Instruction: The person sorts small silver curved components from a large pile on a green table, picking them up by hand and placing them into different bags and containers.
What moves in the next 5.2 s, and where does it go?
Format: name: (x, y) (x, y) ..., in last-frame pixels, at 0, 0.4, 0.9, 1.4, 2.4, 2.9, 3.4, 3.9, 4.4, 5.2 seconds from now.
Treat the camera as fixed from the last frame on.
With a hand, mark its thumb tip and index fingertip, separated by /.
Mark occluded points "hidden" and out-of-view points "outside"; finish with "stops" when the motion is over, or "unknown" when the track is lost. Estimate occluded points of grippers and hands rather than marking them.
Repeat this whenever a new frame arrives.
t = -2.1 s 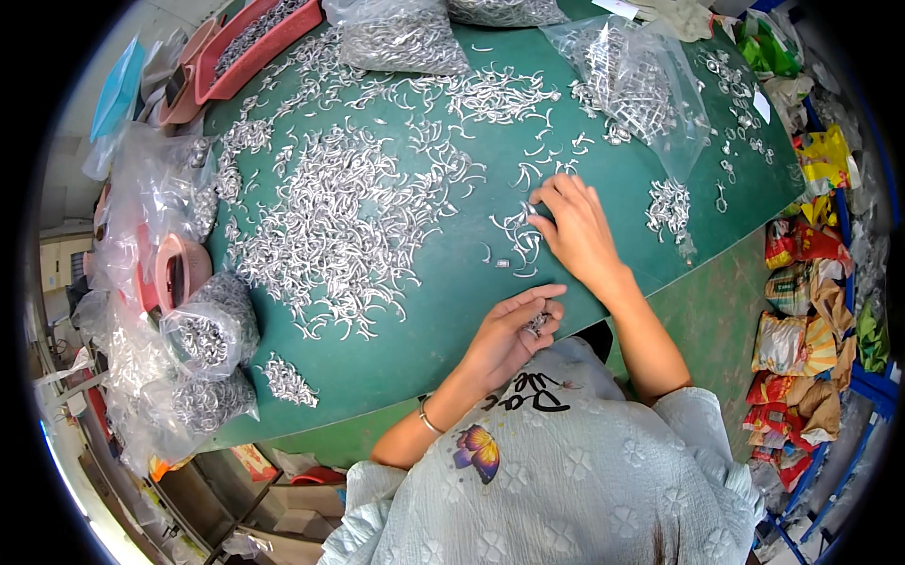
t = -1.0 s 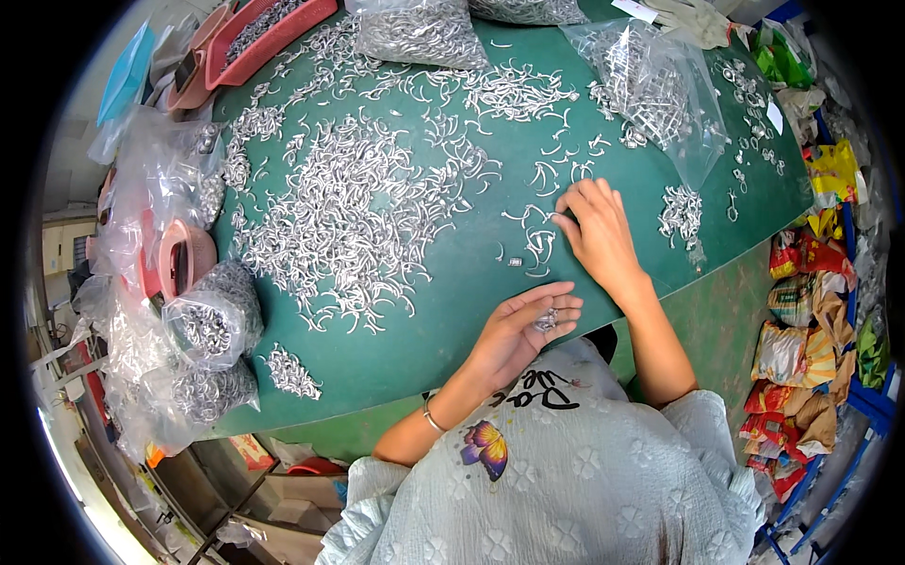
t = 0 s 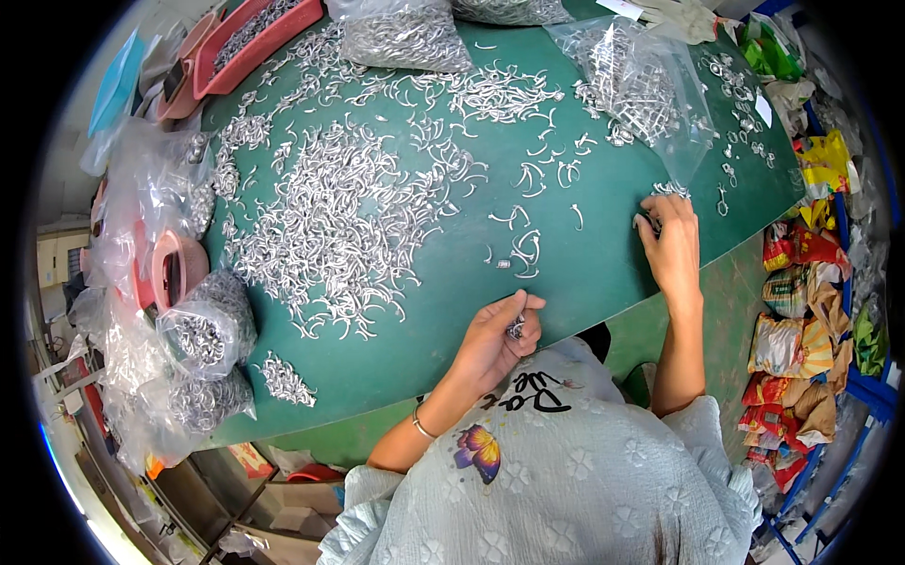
handful of silver curved components: (515, 328) (533, 313) (526, 294) (521, 312) (541, 312) (544, 294) (533, 306) (534, 294) (415, 355) hidden
large pile of silver curved components: (335, 226) (335, 226) (335, 226) (335, 226) (335, 226) (335, 226) (335, 226) (335, 226) (335, 226) (301, 232)
left hand: (518, 294)/(541, 306) (537, 291)/(543, 259) (526, 264)/(542, 250) (529, 274)/(549, 271) (544, 300)/(557, 276) (540, 269)/(561, 258) (530, 282)/(552, 277) (513, 264)/(549, 254) (389, 324)/(411, 316) (395, 289)/(343, 248)
right hand: (643, 218)/(645, 209) (568, 203)/(573, 191) (558, 224)/(561, 216) (590, 188)/(597, 180) (603, 196)/(606, 191) (581, 239)/(586, 232) (576, 216)/(584, 201) (564, 264)/(571, 248) (571, 218)/(581, 176) (395, 280)/(349, 236)

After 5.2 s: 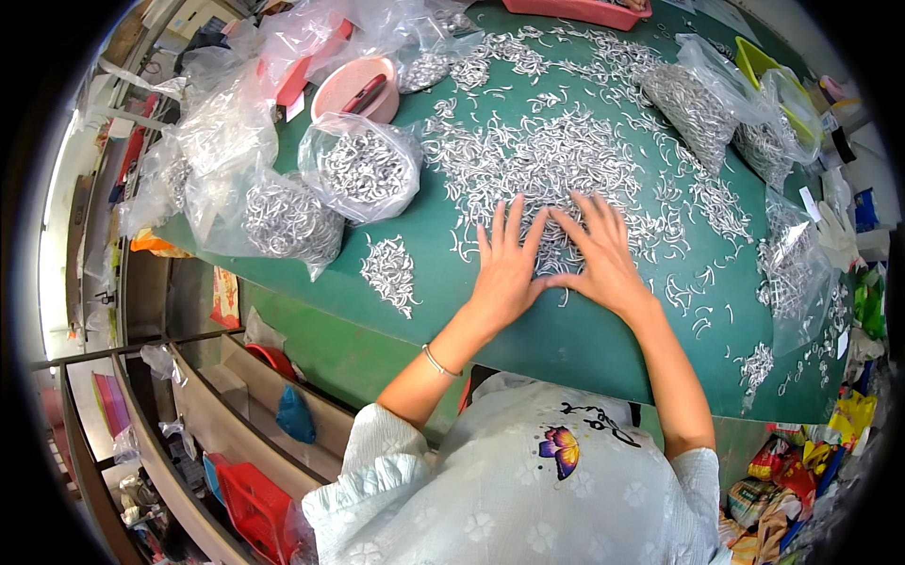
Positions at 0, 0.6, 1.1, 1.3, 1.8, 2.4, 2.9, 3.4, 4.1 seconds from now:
large pile of silver curved components: (549, 177) (560, 174) (590, 161) (638, 145) stops
single small silver component: hidden hidden hidden hidden (616, 28) (693, 70) (714, 99) (632, 22) (612, 10)
left hand: (549, 277)/(547, 214) (549, 244)/(560, 231) (548, 256)/(565, 240) (594, 184)/(600, 163) (625, 27)/(614, 35) (693, 72)/(689, 63) (712, 106)/(711, 93) (643, 26)/(639, 39) outside/(614, 10)
right hand: (559, 272)/(561, 210) (657, 258)/(661, 247) (662, 280)/(669, 269) (661, 268)/(668, 259) (665, 273)/(671, 264) (663, 274)/(668, 265) stops

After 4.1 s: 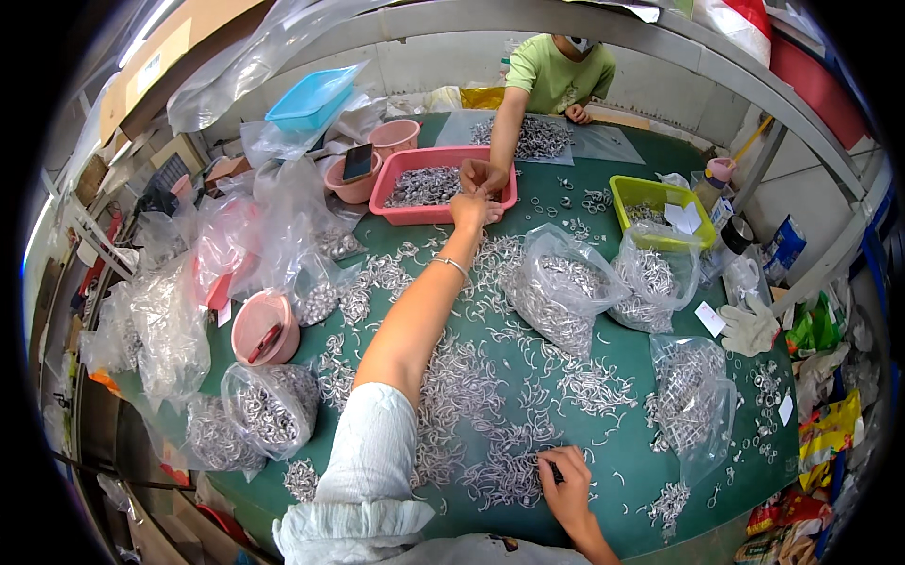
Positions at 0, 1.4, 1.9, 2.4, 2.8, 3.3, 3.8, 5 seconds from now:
large pile of silver curved components: (460, 403) (436, 407) (420, 435) stops
left hand: (484, 183)/(490, 196) (488, 424)/(481, 381) (478, 496)/(501, 498) (470, 521)/(485, 513) (450, 515)/(466, 499) (408, 461)/(416, 450) (452, 507)/(479, 500) (487, 484)/(496, 472)
right hand: (540, 463)/(541, 456) (515, 358)/(515, 348) (491, 511)/(486, 504) (487, 467)/(487, 450) (503, 474)/(510, 454) (518, 451)/(517, 441) (477, 519)/(476, 511) (527, 478)/(529, 473)

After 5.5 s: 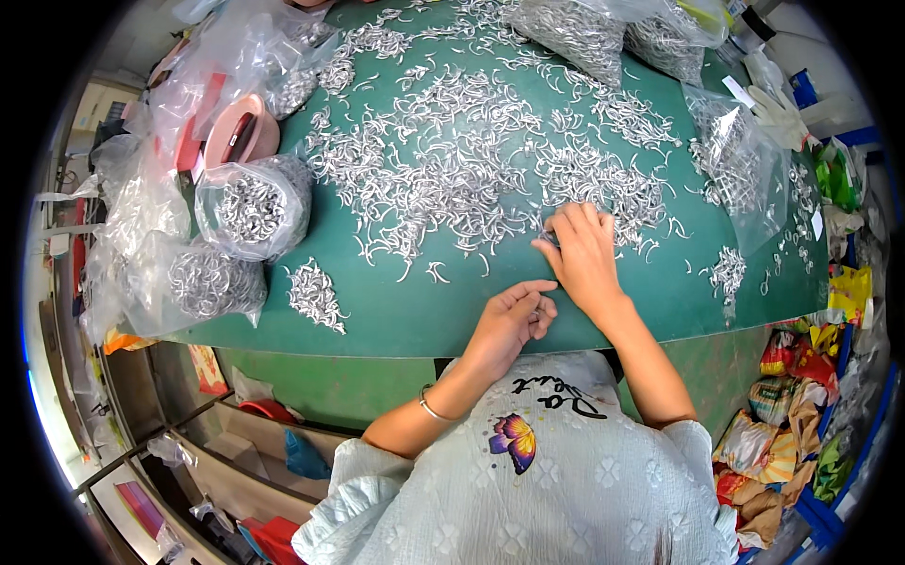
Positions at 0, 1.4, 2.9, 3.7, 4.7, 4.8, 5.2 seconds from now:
small bunch of silver curved components: (539, 311) (531, 312) (538, 336) (543, 326) (477, 322) (423, 320) (346, 311)
left hand: (535, 291)/(556, 286) (530, 297)/(543, 280) (542, 315)/(558, 298) (536, 296)/(560, 292) (452, 301)/(478, 281) (400, 303)/(418, 279) (310, 310)/(330, 276)
right hand: (539, 237)/(550, 231) (548, 217)/(553, 200) (578, 257)/(577, 247) (570, 310)/(566, 299) (589, 264)/(611, 221) (587, 265)/(607, 222) (598, 257)/(621, 217)

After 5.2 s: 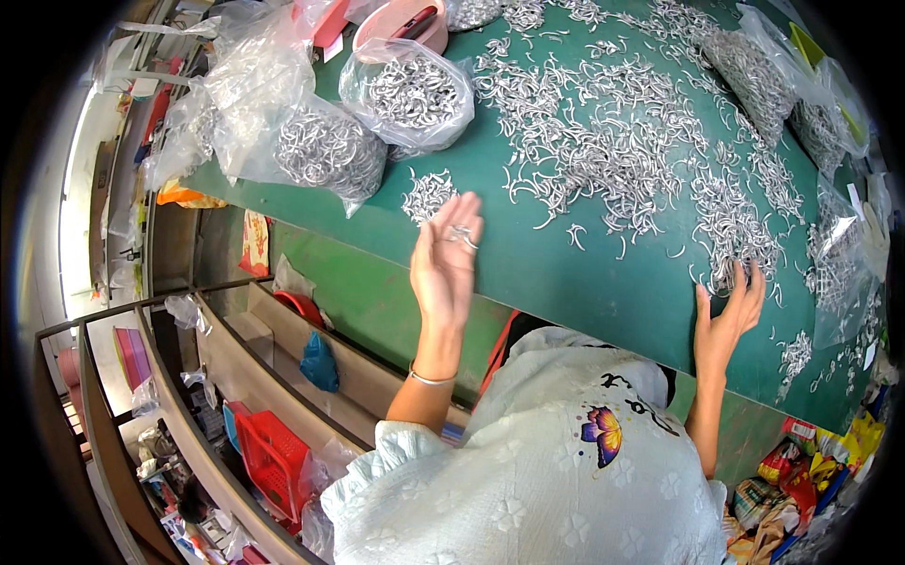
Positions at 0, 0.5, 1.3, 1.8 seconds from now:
left hand: (425, 221)/(455, 196) (412, 213)/(403, 184) (474, 232)/(467, 223) (481, 236)/(480, 228)
right hand: (703, 287)/(737, 260) (704, 287)/(742, 255) (710, 286)/(737, 256) (666, 294)/(701, 258)

